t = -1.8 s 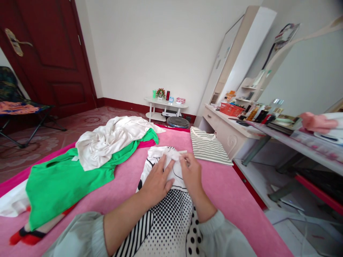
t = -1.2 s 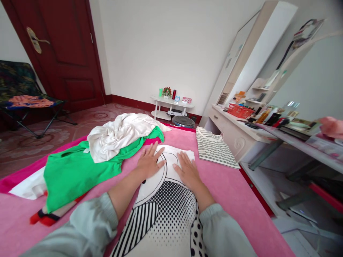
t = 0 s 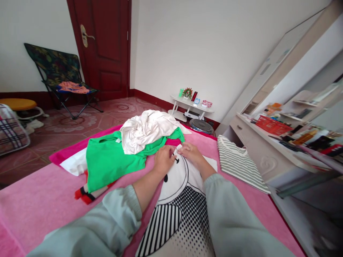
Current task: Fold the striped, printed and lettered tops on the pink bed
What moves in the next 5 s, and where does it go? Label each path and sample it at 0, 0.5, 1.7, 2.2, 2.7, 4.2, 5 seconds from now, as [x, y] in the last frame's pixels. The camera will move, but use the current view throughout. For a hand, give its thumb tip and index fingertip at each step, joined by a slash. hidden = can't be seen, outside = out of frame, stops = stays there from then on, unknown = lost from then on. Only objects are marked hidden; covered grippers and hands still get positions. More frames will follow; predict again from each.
white top with black cartoon print: [180, 201] [190, 209] [192, 215] [180, 209] [210, 146] [192, 198] [191, 200]
left hand: [175, 156]/[174, 152] [199, 187]/[196, 170] [159, 239]/[151, 241] [159, 256]/[158, 245] [199, 193]/[194, 186] [202, 185]/[198, 171] [187, 156]/[191, 156]
right hand: [180, 150]/[180, 145] [200, 174]/[200, 163] [202, 203]/[199, 206] unknown

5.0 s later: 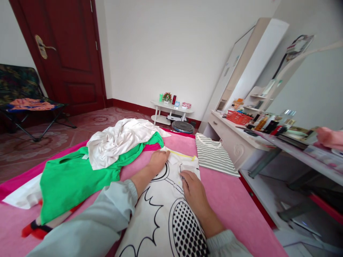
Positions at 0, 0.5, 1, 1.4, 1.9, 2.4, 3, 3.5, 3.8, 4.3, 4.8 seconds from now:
white top with black cartoon print: [171, 200] [173, 200] [180, 196] [179, 195] [177, 193] [178, 194] [178, 193] [177, 197] [176, 198] [173, 201] [173, 204]
left hand: [164, 158]/[168, 157] [183, 164]/[189, 159] [188, 165]/[185, 170] [185, 168]/[184, 160] [184, 157]/[184, 162] [183, 162]/[184, 160] [186, 164]/[187, 165] [177, 157]/[177, 149] [188, 177]/[189, 160] outside/[162, 233] unknown
right hand: [185, 180]/[179, 175] [186, 180]/[179, 176] [201, 163]/[195, 158] [196, 156]/[193, 157] [194, 155]/[191, 155] [196, 159]/[194, 150] [198, 172]/[200, 176] [186, 170]/[188, 160] [187, 170]/[189, 160] outside/[182, 233] outside

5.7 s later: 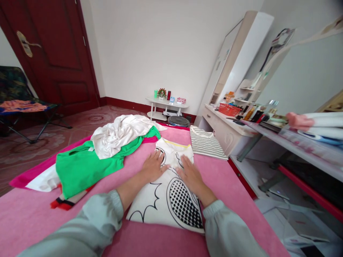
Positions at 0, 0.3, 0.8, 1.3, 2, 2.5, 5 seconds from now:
white top with black cartoon print: [170, 178] [171, 177] [171, 177] [171, 177] [169, 178] [171, 178] [214, 128]
left hand: [171, 162]/[166, 151] [163, 158]/[158, 150] [157, 165]/[148, 165] [154, 169]/[150, 168] [155, 164]/[153, 158] [172, 179]/[174, 183] [167, 165]/[171, 164]
right hand: [178, 166]/[183, 155] [185, 167]/[188, 160] [191, 172]/[196, 173] [193, 172]/[192, 169] [178, 174]/[172, 163] [177, 173]/[169, 161] [209, 117]/[209, 117]

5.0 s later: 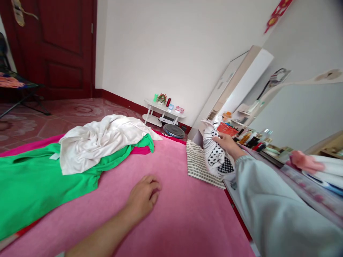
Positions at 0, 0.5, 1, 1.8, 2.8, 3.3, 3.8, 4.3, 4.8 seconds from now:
white top with black cartoon print: [215, 151] [199, 161] [201, 163] [205, 166] stops
plain white T-shirt: [103, 141] [103, 141] [103, 141] [103, 141] [103, 141] [103, 141] [103, 141] [108, 140] [125, 180]
left hand: [156, 193]/[162, 192] [157, 192]/[162, 192] [157, 192]/[162, 192] [157, 195]/[163, 193] [159, 213]/[162, 195] [157, 214]/[161, 197] [126, 230]/[147, 214] [110, 155]/[112, 145] [173, 243]/[180, 236]
right hand: [213, 139]/[212, 138] [212, 169]/[213, 172] unknown

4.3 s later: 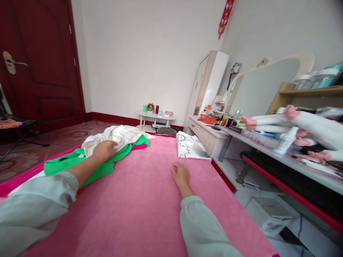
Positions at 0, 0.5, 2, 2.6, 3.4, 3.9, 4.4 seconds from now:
plain white T-shirt: [114, 139] [131, 155] [157, 147] [155, 169] [135, 153] [150, 147] [168, 137]
left hand: [117, 149]/[117, 143] [169, 184]/[173, 182] [154, 167]/[154, 149] [163, 178]/[164, 151] [128, 136]/[126, 138] unknown
right hand: [174, 169]/[173, 166] [181, 158]/[175, 160] unknown

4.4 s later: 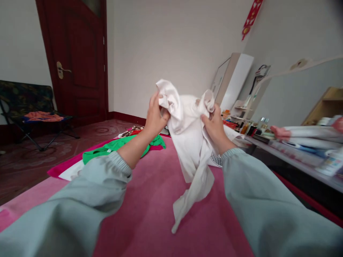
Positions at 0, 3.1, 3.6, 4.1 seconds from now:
plain white T-shirt: [190, 143] [195, 161] [196, 164] [182, 158]
left hand: [167, 120]/[163, 106] [175, 179]/[183, 175] [163, 163]/[165, 163] [125, 140]/[124, 138]
right hand: [206, 120]/[211, 111] [218, 147]/[218, 142] [225, 148]/[224, 144] [242, 156]/[236, 158]

